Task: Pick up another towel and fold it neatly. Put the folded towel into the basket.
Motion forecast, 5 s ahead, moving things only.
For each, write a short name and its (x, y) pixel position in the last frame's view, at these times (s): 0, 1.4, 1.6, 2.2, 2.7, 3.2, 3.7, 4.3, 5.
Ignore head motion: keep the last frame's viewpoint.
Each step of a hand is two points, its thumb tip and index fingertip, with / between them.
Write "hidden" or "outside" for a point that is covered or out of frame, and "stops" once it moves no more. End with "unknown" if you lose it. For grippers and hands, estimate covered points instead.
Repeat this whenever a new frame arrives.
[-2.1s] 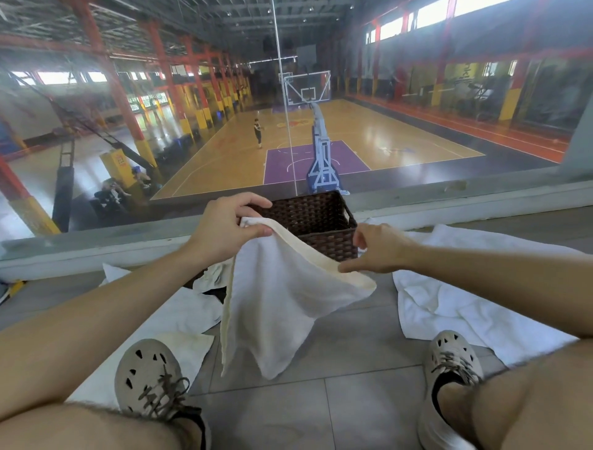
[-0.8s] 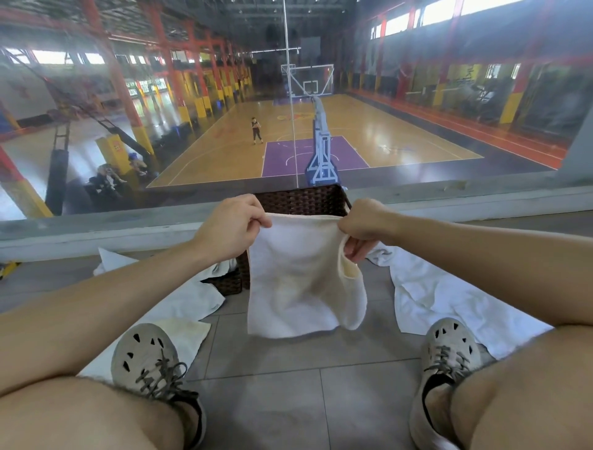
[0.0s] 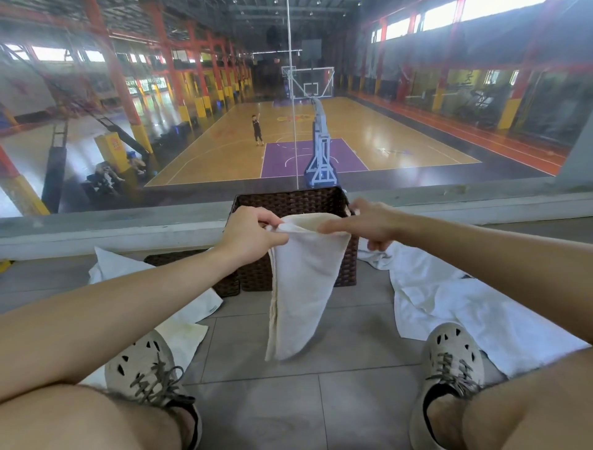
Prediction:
white hand towel: (304, 278) (285, 299) (293, 290) (304, 284) (315, 348) (313, 354) (298, 348) (270, 355) (285, 310)
left hand: (284, 238)/(284, 229) (278, 263)/(267, 228) (272, 325)/(278, 295) (242, 308)/(251, 297) (265, 359)/(270, 345) (310, 373)/(316, 348) (284, 323)/(301, 341) (238, 340)/(232, 355) (263, 287)/(267, 287)
right hand: (322, 231)/(347, 220) (285, 235)/(292, 230) (284, 226)/(288, 222) (360, 273)/(354, 270) (366, 342)/(376, 344) (359, 350)/(373, 353) (322, 315)/(329, 318) (285, 332)/(304, 347) (305, 297)/(300, 283)

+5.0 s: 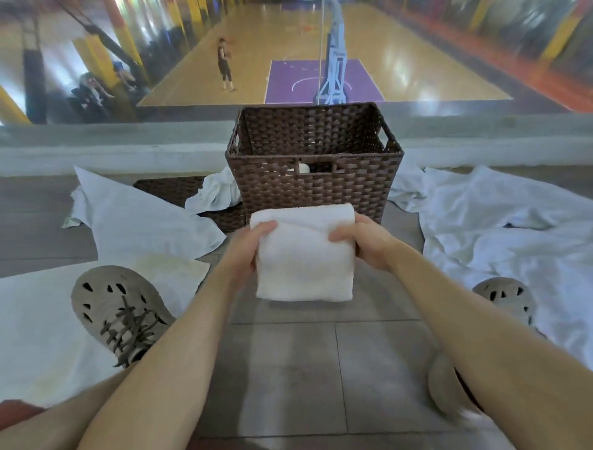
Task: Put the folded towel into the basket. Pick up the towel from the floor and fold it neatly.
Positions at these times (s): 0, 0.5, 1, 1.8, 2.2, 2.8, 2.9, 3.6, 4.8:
white hand towel: (304, 253) (315, 156) (284, 69) (281, 181) (279, 180) (283, 162) stops
white towel with yellowish stains: (60, 325) (60, 325) (60, 325) (60, 325) (60, 325) (60, 325) (60, 325) (36, 302) (272, 275)
left hand: (277, 224)/(282, 225) (255, 119)/(264, 131) (252, 73)/(255, 78) (254, 183)/(265, 153) (259, 179)/(268, 164) (122, 196)/(123, 180) (92, 239)/(93, 222) (170, 296)/(138, 283) (256, 287)/(267, 282)
right hand: (330, 240)/(323, 223) (348, 182)/(345, 175) (302, 41)/(307, 47) (295, 185)/(297, 183) (289, 185)/(294, 172) (192, 177)/(198, 176) (172, 240)/(180, 235) (158, 242)/(162, 243) (292, 318)/(298, 304)

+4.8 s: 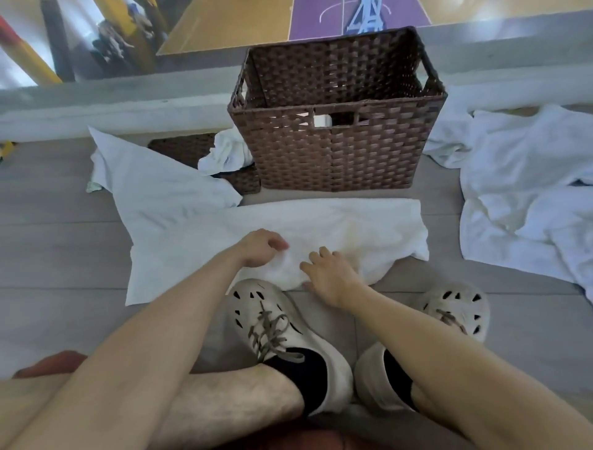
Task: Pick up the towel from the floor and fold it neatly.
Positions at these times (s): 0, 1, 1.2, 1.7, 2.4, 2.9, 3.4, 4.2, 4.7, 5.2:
white towel with yellowish stains: (287, 241) (337, 194) (325, 195) (320, 215) (361, 161) (283, 154) (292, 159) (333, 143) (315, 152) (329, 152)
left hand: (271, 253)/(283, 249) (271, 118)/(291, 99) (267, 93)/(267, 87) (286, 95)/(275, 91) (331, 166)/(298, 170) (317, 38)/(301, 38) (254, 65)/(243, 64) (229, 56)/(219, 59) outside outside
right hand: (307, 286)/(314, 272) (390, 99)/(384, 94) outside/(388, 4) (294, 128)/(332, 133) outside (392, 142)/(386, 105) (389, 134)/(452, 107) outside (474, 96)/(498, 92) (338, 102)/(382, 90)

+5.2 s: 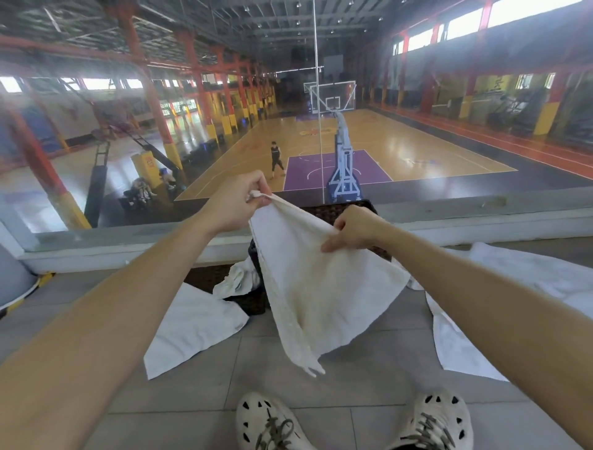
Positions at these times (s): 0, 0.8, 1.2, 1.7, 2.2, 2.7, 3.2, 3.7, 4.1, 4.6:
white towel with yellowish stains: (320, 278) (313, 288) (330, 282) (296, 295) (316, 286) (342, 275) (350, 372) (350, 408) stops
left hand: (268, 199)/(266, 195) (281, 222)/(279, 224) (292, 243)/(293, 239) (289, 228)/(301, 219) (287, 256)/(292, 238) (294, 336)/(302, 309) (278, 347)/(274, 329) (284, 359)/(278, 362) (280, 355)/(274, 362) (274, 394)/(274, 406)
right hand: (322, 250)/(346, 245) (339, 219)/(332, 224) (345, 207)/(339, 208) (298, 255)/(326, 214) (307, 242)/(310, 222) (352, 203)/(349, 196) (429, 347)/(443, 347) (420, 382)/(413, 373) (428, 374)/(427, 373) (424, 371)/(431, 377)

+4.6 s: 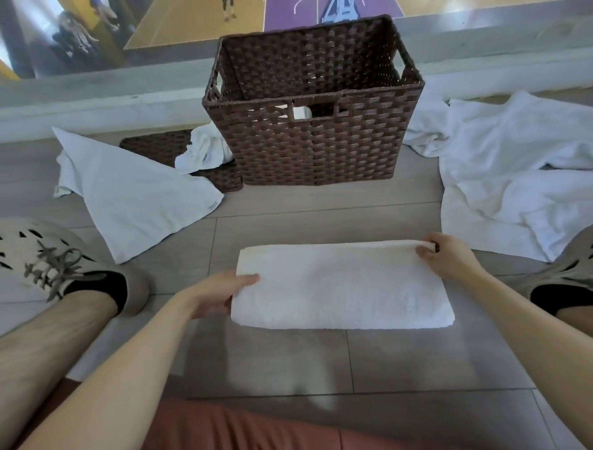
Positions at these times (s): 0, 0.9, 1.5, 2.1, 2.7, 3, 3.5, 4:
white towel with yellowish stains: (341, 285) (339, 287) (326, 285) (323, 282) (287, 281) (261, 294) (278, 287) (273, 300)
left hand: (258, 277)/(259, 285) (299, 282)/(301, 253) (364, 271)/(363, 247) (363, 269)/(363, 241) (238, 223)/(273, 254) (219, 237)/(242, 260) (238, 272)/(240, 272) (237, 299)/(232, 300)
right hand: (422, 248)/(429, 253) (403, 272)/(436, 284) (407, 283)/(438, 293) (411, 271)/(426, 283) (304, 238)/(318, 248) (291, 264)/(319, 257) (302, 300)/(321, 279) (290, 301)/(310, 289)

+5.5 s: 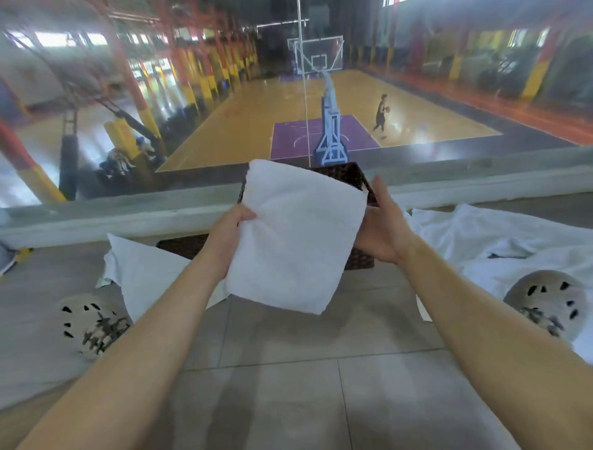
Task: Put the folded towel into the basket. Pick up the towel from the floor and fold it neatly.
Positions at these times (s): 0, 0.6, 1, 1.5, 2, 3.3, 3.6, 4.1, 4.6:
white towel with yellowish stains: (295, 236) (315, 149) (331, 208) (337, 225) (339, 233) (332, 230) (332, 229) (333, 216) (333, 216)
crumpled white towel: (414, 221) (414, 221) (414, 221) (414, 221) (414, 221) (414, 221) (414, 221) (414, 221) (402, 184)
left hand: (255, 219)/(264, 220) (295, 167)/(292, 147) (308, 224)/(312, 210) (318, 240)/(315, 222) (329, 241)/(321, 219) (318, 241)/(316, 241) (312, 247)/(323, 233) (313, 247)/(325, 247) (330, 182)/(333, 183)
right hand: (361, 179)/(325, 202) (330, 144)/(331, 140) (347, 203)/(347, 207) (347, 216)/(349, 220) (332, 233)/(336, 215) (341, 243)/(326, 219) (339, 222)/(334, 221) (390, 247)/(390, 226) (421, 172)/(425, 170)

